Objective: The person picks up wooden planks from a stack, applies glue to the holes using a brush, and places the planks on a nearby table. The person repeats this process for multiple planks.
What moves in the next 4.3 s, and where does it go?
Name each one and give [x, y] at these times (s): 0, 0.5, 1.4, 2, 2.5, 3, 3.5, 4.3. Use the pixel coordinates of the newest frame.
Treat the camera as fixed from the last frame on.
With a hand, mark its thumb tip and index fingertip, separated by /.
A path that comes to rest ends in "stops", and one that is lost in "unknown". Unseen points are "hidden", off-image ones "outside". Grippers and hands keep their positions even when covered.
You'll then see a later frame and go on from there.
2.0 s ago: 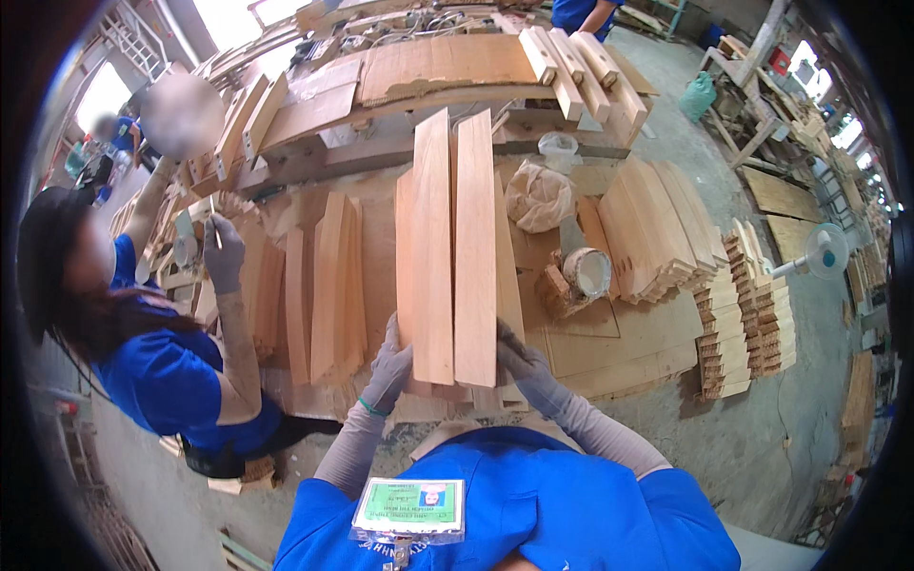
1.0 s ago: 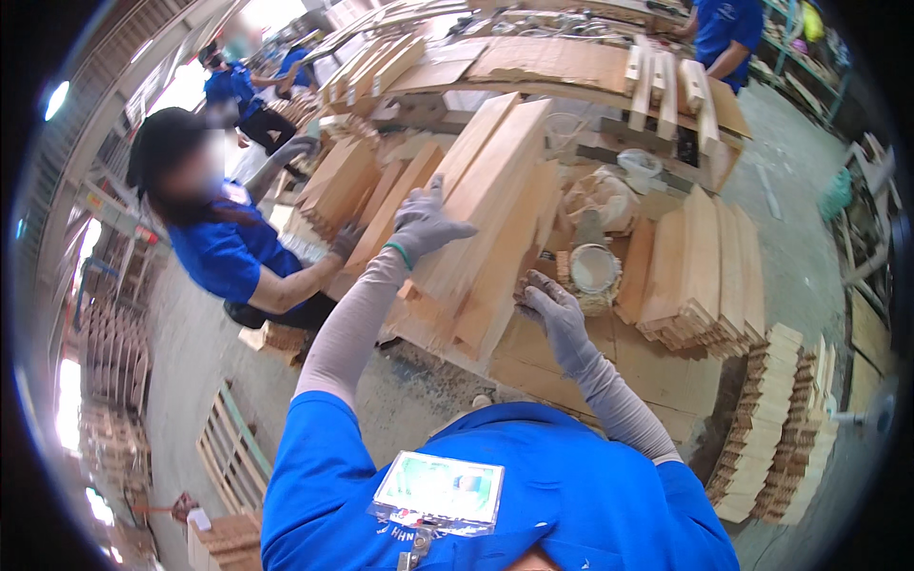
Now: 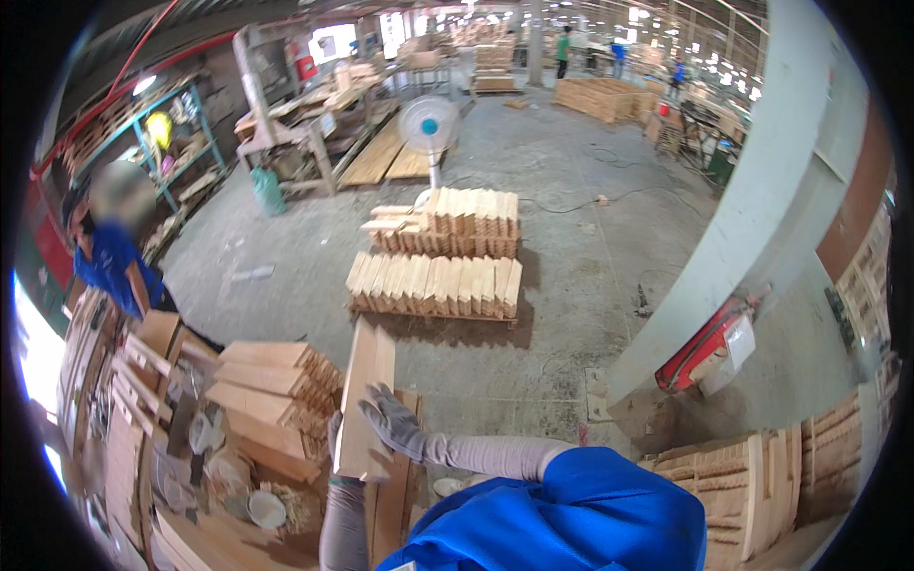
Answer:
pair of long wooden planks: [366, 400] [362, 409] outside outside [220, 568] [293, 531] outside outside
thin wooden glue brush: hidden hidden hidden hidden hidden hidden [319, 492] [273, 463]
left hand: [336, 419]/[356, 406] [330, 453]/[358, 450] outside outside outside [246, 544]/[247, 521] [306, 567]/outside outside
right hand: [363, 412]/[368, 389] [407, 410]/[407, 400] [285, 497]/[278, 499] [244, 570]/[248, 563] outside/[232, 562] [323, 504]/[334, 509] [328, 487]/[333, 511] [269, 471]/[266, 470]

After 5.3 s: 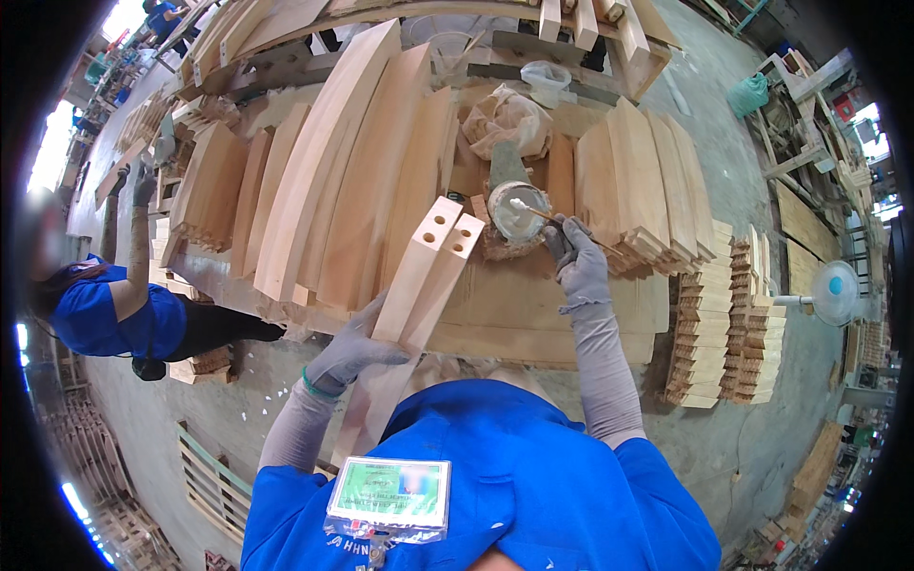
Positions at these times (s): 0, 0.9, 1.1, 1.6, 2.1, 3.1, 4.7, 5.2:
pair of long wooden planks: [406, 325] [399, 320] [401, 316] [424, 317] [434, 315] stops
thin wooden glue brush: [568, 228] [572, 232] [574, 233] [590, 229] [576, 252] [552, 287] [610, 146] [600, 175]
left hand: [409, 360]/[404, 293] [400, 362]/[397, 289] [403, 359]/[400, 288] [425, 352]/[430, 278] [427, 364]/[437, 283] [429, 359]/[435, 280] [437, 356]/[441, 273] [439, 360]/[439, 274]
right hand: [577, 219]/[571, 218] [563, 223]/[564, 221] [581, 228]/[576, 226] [605, 226]/[600, 229] [584, 248]/[584, 244] [553, 290]/[571, 285] [569, 158]/[577, 163] [590, 166]/[602, 175]

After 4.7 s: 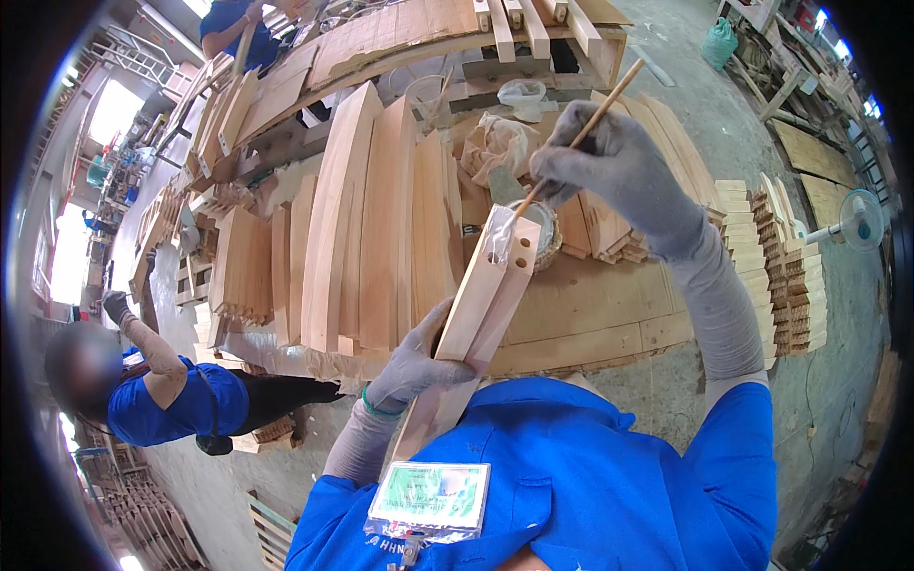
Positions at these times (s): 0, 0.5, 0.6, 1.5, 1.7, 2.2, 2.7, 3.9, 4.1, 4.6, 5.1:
pair of long wooden planks: [464, 335] [469, 334] [462, 329] [437, 323] [423, 328] [428, 326] [455, 324] [468, 332] [466, 334] [467, 334] [454, 331]
thin wooden glue brush: [571, 146] [573, 174] [588, 182] [585, 222] [577, 223] [577, 235] [589, 230] [561, 191] [567, 170] [559, 161] [594, 203]
left hand: [476, 373]/[468, 299] [479, 376]/[466, 301] [471, 376]/[461, 298] [443, 370]/[430, 311] [433, 368]/[417, 322] [435, 359]/[419, 316] [461, 373]/[443, 316] [474, 381]/[454, 319] [472, 383]/[451, 321] [474, 385]/[452, 324] [465, 376]/[441, 315]
right hand: [539, 167]/[549, 169] [561, 169]/[575, 173] [592, 168]/[602, 174] [568, 224]/[571, 221] [559, 226]/[560, 224] [582, 228]/[577, 226] [603, 212]/[601, 222] [532, 223]/[548, 222] [541, 194]/[553, 198] [542, 194]/[548, 189] [608, 192]/[610, 196]

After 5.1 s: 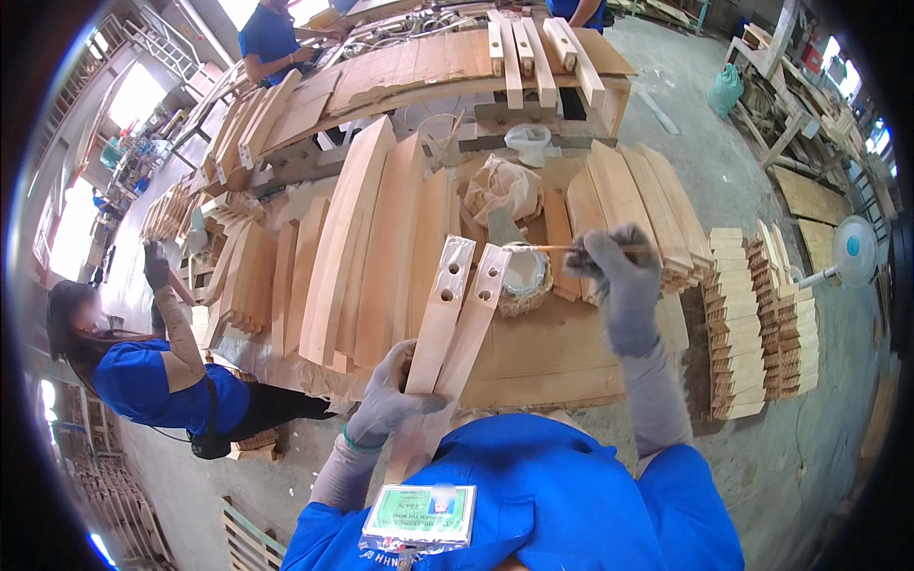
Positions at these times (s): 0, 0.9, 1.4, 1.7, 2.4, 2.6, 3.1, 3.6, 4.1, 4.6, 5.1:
pair of long wooden planks: [441, 357] [455, 347] [352, 239] [390, 172] [456, 80] [461, 77] [468, 84] stops
pair of short drilled wooden planks: [621, 193] [621, 193] [621, 193] [621, 193] [621, 193] [621, 193] [621, 193] [621, 193] [666, 209] [666, 278] [427, 330]
thin wooden glue brush: [577, 248] [590, 264] [496, 358] [497, 342] [378, 282] [380, 286] [438, 291] [639, 324] [628, 316] [613, 296] [593, 269]
left hand: [448, 400]/[432, 343] [455, 398]/[439, 338] [365, 296]/[341, 230] [388, 184]/[380, 138] [380, 289]/[363, 259] [387, 296]/[369, 267] [442, 301]/[430, 271] [567, 289]/[566, 278] [606, 217]/[583, 223] [561, 308]/[566, 305] [449, 367]/[423, 312]
right hand: [591, 239]/[592, 242] [589, 265]/[597, 261] [474, 397]/[469, 332] [482, 356]/[463, 330] [460, 128]/[453, 129] [467, 117]/[458, 118] [512, 146]/[498, 152] [619, 313]/[643, 297] [615, 303]/[632, 291] [605, 283]/[607, 260] [579, 256]/[570, 250]

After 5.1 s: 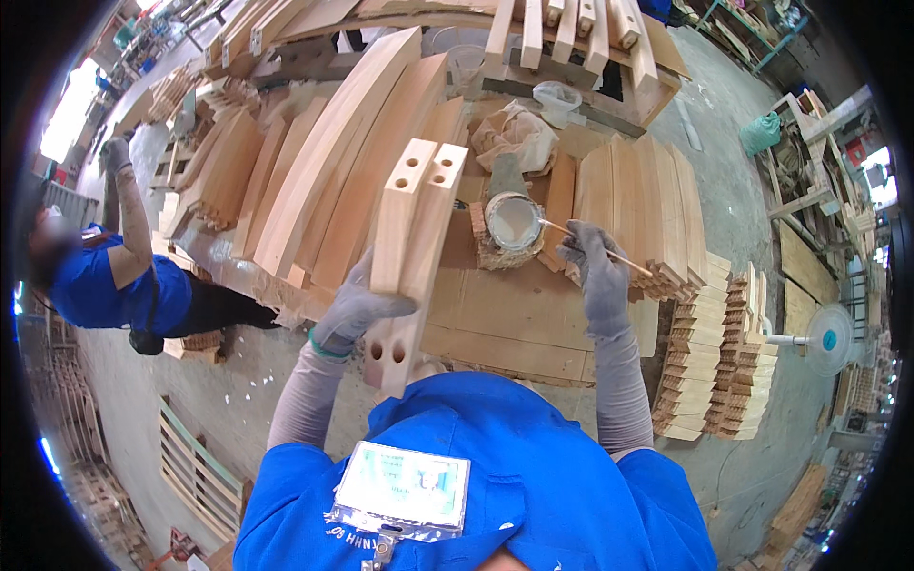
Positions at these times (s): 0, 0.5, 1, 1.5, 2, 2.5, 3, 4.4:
pair of short drilled wooden planks: [407, 264] [398, 305] [411, 299] [440, 290] stops
thin wooden glue brush: [594, 248] [572, 234] [566, 239] [579, 240] [573, 236] [572, 244] [562, 258] [605, 171]
left hand: [414, 308]/[401, 240] [399, 348]/[391, 280] [410, 337]/[406, 269] [427, 333]/[434, 255] [428, 334]/[436, 254] [425, 342]/[435, 256] [428, 345]/[436, 257] [431, 336]/[440, 251]
right hand: [585, 230]/[576, 221] [551, 230]/[554, 228] [566, 232]/[561, 232] [575, 216]/[572, 227] [563, 227]/[571, 218] [561, 241]/[576, 237] [549, 258]/[568, 259] [554, 190]/[564, 187]

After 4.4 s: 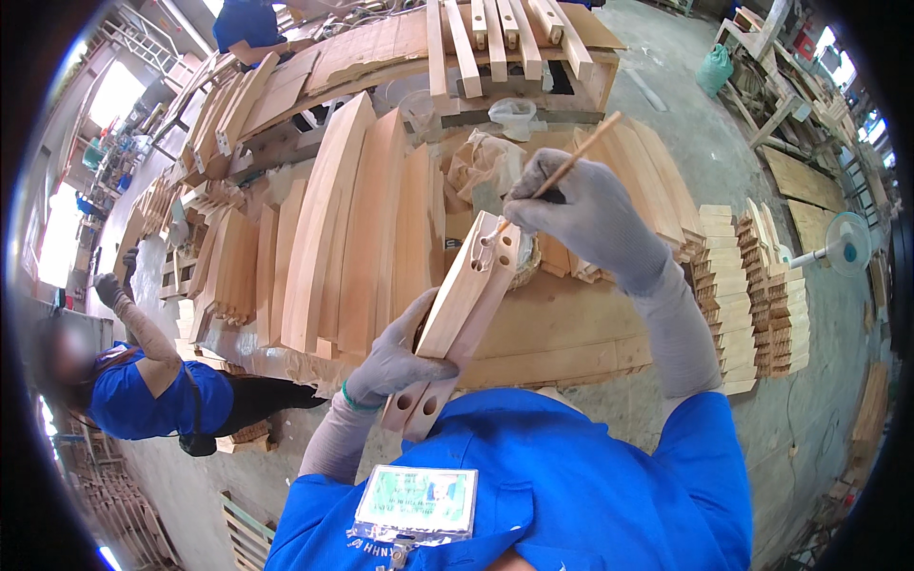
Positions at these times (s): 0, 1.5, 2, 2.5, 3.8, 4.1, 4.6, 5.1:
pair of short drilled wooden planks: [457, 321] [428, 322] [446, 330] [450, 334] [458, 329] [458, 324] [460, 310] [472, 298]
thin wooden glue brush: [557, 174] [563, 247] [571, 247] [568, 253] [584, 182] [601, 193] [608, 234] [613, 204]
left hand: [457, 369]/[444, 292] [429, 362]/[412, 301] [443, 381]/[428, 305] [444, 386]/[432, 310] [453, 385]/[437, 300] [453, 378]/[439, 294] [447, 375]/[441, 284] [464, 360]/[457, 266]
right hand: [518, 207]/[527, 202] [565, 236]/[557, 238] [567, 227]/[568, 238] [560, 252]/[569, 245] [546, 205]/[557, 211] [564, 206]/[572, 210] [594, 231]/[607, 227] [609, 208]/[618, 198]

